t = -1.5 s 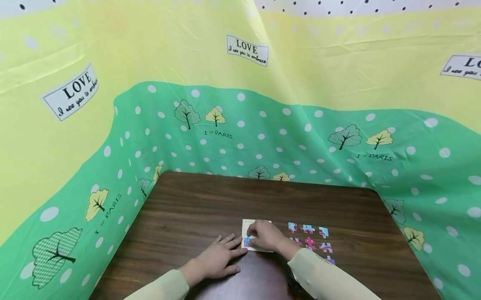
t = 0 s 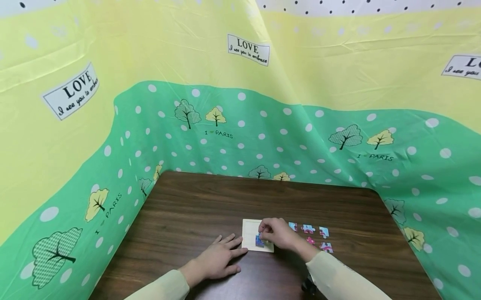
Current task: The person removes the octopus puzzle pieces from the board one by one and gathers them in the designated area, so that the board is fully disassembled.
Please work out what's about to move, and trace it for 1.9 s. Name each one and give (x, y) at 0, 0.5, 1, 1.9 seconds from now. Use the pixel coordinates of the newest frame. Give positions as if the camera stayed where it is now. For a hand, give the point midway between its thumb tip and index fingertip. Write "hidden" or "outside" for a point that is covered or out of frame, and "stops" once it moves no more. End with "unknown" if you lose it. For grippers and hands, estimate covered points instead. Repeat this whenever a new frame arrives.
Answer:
blue jigsaw puzzle piece: (259, 241) (278, 241) (291, 250) (295, 258)
right hand: (267, 237) (285, 237) (298, 247) (303, 254)

